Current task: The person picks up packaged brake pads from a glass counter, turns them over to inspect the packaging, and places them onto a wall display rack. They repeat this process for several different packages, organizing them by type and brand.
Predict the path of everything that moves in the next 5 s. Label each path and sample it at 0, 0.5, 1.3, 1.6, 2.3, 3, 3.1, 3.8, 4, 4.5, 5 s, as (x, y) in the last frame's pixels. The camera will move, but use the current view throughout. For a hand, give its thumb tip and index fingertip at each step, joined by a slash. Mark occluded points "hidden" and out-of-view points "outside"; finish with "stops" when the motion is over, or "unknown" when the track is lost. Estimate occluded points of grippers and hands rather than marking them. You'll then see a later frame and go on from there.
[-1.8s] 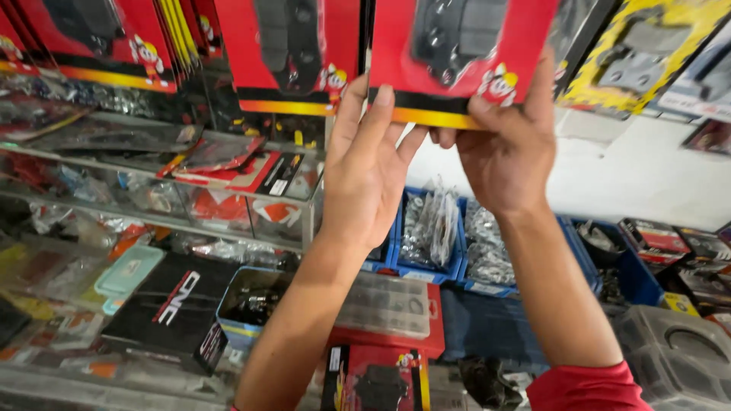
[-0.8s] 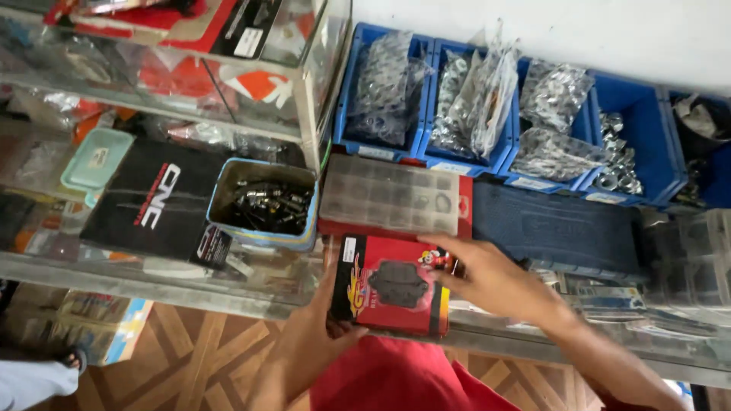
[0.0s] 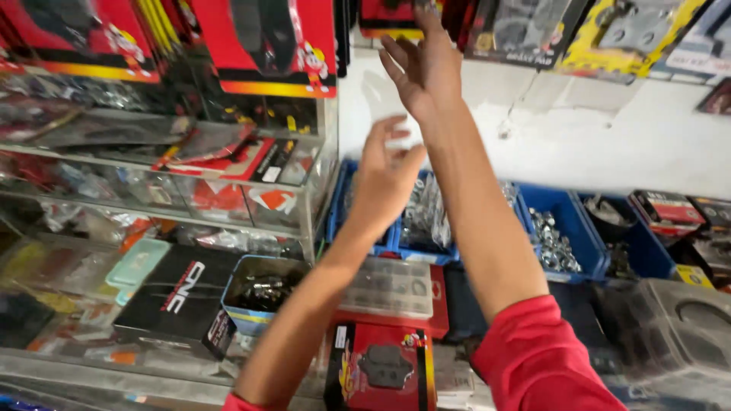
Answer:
red brake pad package: (394, 15) outside outside outside outside (397, 334) (394, 352) (387, 355) (393, 345) (389, 351) (389, 351)
left hand: (420, 151)/(406, 116) (389, 157)/(375, 120) (382, 23)/(388, 24) (380, 56)/(384, 49) (377, 83)/(380, 26) (348, 346)/(353, 323) (349, 358)/(349, 340) (344, 357)/(340, 338) (363, 340)/(361, 320) (445, 173)/(442, 163) (407, 194)/(384, 203)
right hand: (425, 16)/(411, 12) (409, 13)/(411, 10) (422, 26)/outside (416, 61)/outside (441, 84)/outside (446, 347)/(429, 295) (444, 358)/(429, 307) (435, 348)/(427, 309) (444, 293)/(438, 273) (436, 27)/(417, 25) (428, 32)/(418, 36)

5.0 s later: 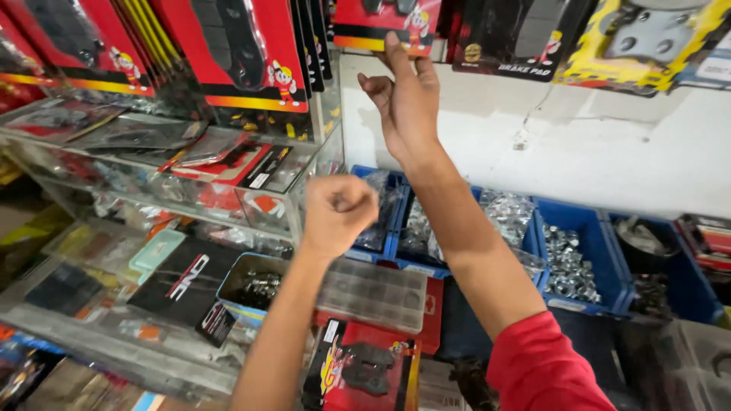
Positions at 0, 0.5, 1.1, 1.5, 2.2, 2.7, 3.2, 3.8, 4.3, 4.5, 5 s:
red brake pad package: (386, 21) (376, 35) (263, 31) (243, 128) (347, 377) (319, 386) stops
red brake pad package: hidden hidden hidden hidden hidden hidden (381, 24) outside outside outside (373, 86)
left hand: (369, 213)/(343, 222) (425, 202)/(419, 195) (276, 94)/(313, 63) (259, 118)/(278, 89) (318, 404)/(319, 378) (343, 333)/(326, 296) (342, 340)/(343, 303) (351, 97)/(348, 81) (332, 94)/(353, 103) (285, 87)/(305, 76) (263, 163)/(289, 105)
right hand: (398, 42)/(395, 46) (398, 48)/(413, 17) (369, 122)/(417, 37) (380, 146)/(443, 66) (407, 388)/(401, 342) (389, 177)/(388, 168) (398, 30)/(394, 39) (390, 39)/(409, 23) (375, 85)/(401, 53) (358, 113)/(391, 70) (416, 177)/(448, 123)

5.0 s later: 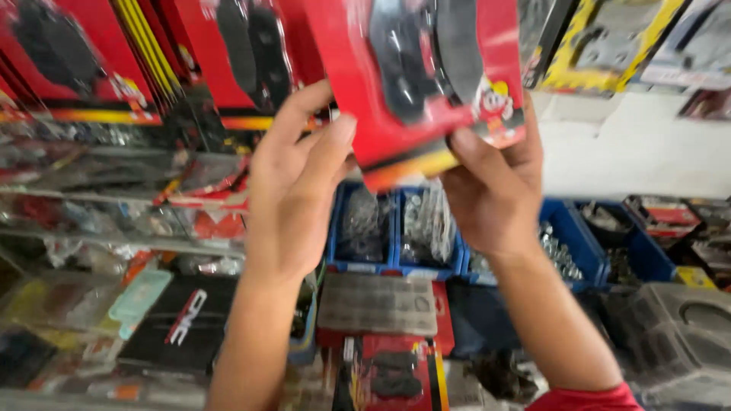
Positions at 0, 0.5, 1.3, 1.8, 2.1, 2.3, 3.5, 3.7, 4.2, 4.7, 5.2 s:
red brake pad package: (423, 63) (388, 334) (383, 362) (383, 362) (383, 362) (380, 373) (381, 325) (389, 319) (384, 318) (384, 320) (412, 349)
dark grey cleaning rag: (500, 377) (500, 377) (500, 377) (500, 377) (500, 377) (500, 377) (500, 377) (488, 359) (427, 326) (422, 350) (435, 321)
left hand: (343, 135)/(347, 83) (355, 363)/(350, 345) (365, 332)/(321, 311) (384, 363)/(365, 347) (327, 381)/(290, 382) outside (356, 317)/(370, 309) (363, 313)/(377, 304) (364, 314)/(367, 301) (368, 315)/(375, 311) (398, 343)/(405, 359)
right hand: (461, 145)/(488, 93) (430, 333)/(417, 287) (430, 299)/(425, 288) (416, 244)/(414, 241) (387, 406)/(361, 330) outside/(366, 344) (487, 389)/(504, 362) (495, 381)/(502, 363) (428, 348)/(427, 330) (424, 362)/(433, 354) (438, 320)/(439, 296)

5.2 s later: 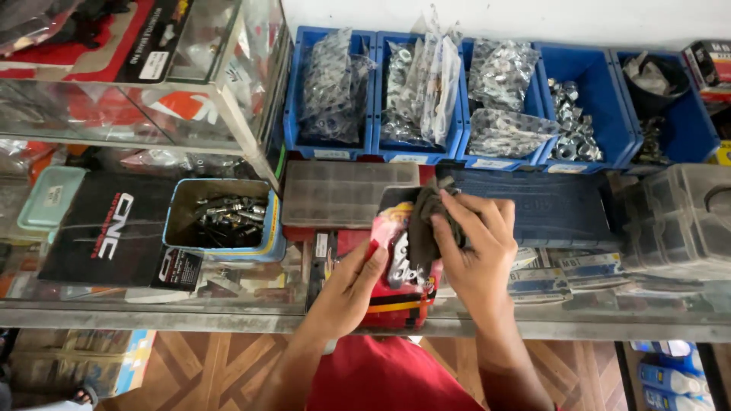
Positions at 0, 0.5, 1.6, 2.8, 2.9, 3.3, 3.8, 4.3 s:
red brake pad package: (400, 249) (404, 214) (363, 206) (392, 239) (402, 234) (426, 220) (427, 216) (427, 231)
dark grey cleaning rag: (429, 226) (362, 240) (354, 252) (459, 242) (466, 241) (448, 230) (423, 214) (487, 153)
left hand: (383, 254)/(391, 268) (332, 216)/(371, 217) (318, 230)/(341, 200) (366, 252)/(377, 226) (375, 250)/(382, 218) (473, 290)/(420, 205) (386, 236)/(426, 220) (425, 239)/(446, 221)
right hand: (433, 224)/(437, 198) (360, 241)/(362, 222) (360, 277)/(356, 263) (470, 240)/(452, 222) (469, 253)/(451, 222) (473, 271)/(460, 217) (417, 321)/(423, 225) (472, 249)/(470, 155)

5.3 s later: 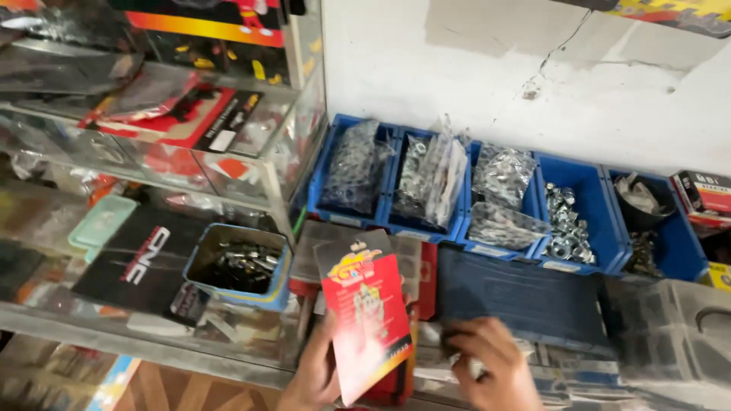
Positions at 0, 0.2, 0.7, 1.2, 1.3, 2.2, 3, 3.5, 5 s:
red brake pad package: (365, 314) (357, 312) (328, 318) (363, 285) (362, 284) (425, 316) (413, 313) (367, 268) (367, 294)
dark grey cleaning rag: (459, 340) (452, 339) (305, 270) (342, 362) (338, 367) (477, 296) (441, 285) (362, 309) (389, 291)
left hand: (332, 318)/(367, 302) (333, 325)/(341, 296) (311, 295)/(359, 302) (319, 288)/(331, 245) (331, 284)/(342, 261) (391, 305)/(400, 318) (388, 289)/(398, 314) (341, 251)/(347, 243) (359, 283)/(370, 268)
right hand: (460, 363)/(448, 345) (458, 346)/(450, 331) (304, 328)/(332, 269) (368, 360)/(383, 327) (376, 354)/(383, 331) (458, 300)/(452, 281) (427, 286)/(427, 268) (355, 334)/(352, 323) (409, 289)/(401, 281)

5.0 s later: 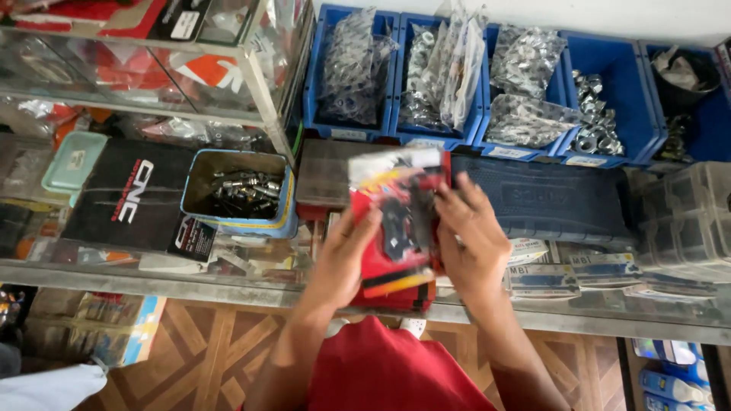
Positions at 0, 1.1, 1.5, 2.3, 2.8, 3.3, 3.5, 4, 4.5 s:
red brake pad package: (396, 220) (381, 231) (359, 223) (360, 227) (368, 209) (426, 154) (451, 113) (483, 5) (460, 1)
dark grey cleaning rag: (434, 215) (428, 226) (427, 240) (368, 234) (468, 260) (485, 279) stops
left hand: (387, 209)/(395, 191) (350, 216)/(372, 209) (324, 209)/(342, 199) (340, 220)/(356, 205) (340, 211)/(356, 192) (383, 164)/(405, 136) (396, 132)/(404, 58) (398, 153)/outside (392, 137)/outside
right hand: (443, 209)/(434, 201) (437, 229)/(418, 220) (416, 250)/(399, 245) (381, 256)/(365, 257) (475, 252)/(464, 239) (415, 229)/(499, 121) (431, 180)/(523, 65) (428, 123)/outside (430, 114)/outside

